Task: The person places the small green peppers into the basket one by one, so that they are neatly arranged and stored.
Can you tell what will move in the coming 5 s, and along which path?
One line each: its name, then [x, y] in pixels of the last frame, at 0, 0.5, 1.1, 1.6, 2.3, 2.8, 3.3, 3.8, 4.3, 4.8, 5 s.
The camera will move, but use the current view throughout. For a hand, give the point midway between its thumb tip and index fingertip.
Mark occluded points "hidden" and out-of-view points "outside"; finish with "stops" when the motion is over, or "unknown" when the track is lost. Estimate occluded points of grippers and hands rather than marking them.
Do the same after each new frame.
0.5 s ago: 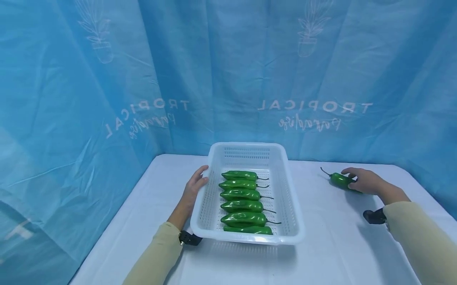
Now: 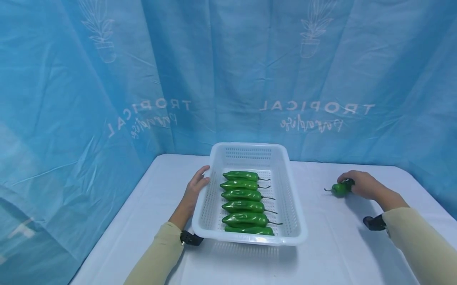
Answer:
small green pepper: [344, 187] [351, 192] [350, 190] [327, 168] [280, 154] [248, 163] [247, 166] [245, 167] stops
right hand: [348, 187] [349, 185] [345, 186] [322, 166] [275, 154] [245, 165] [243, 167] [243, 166] stops

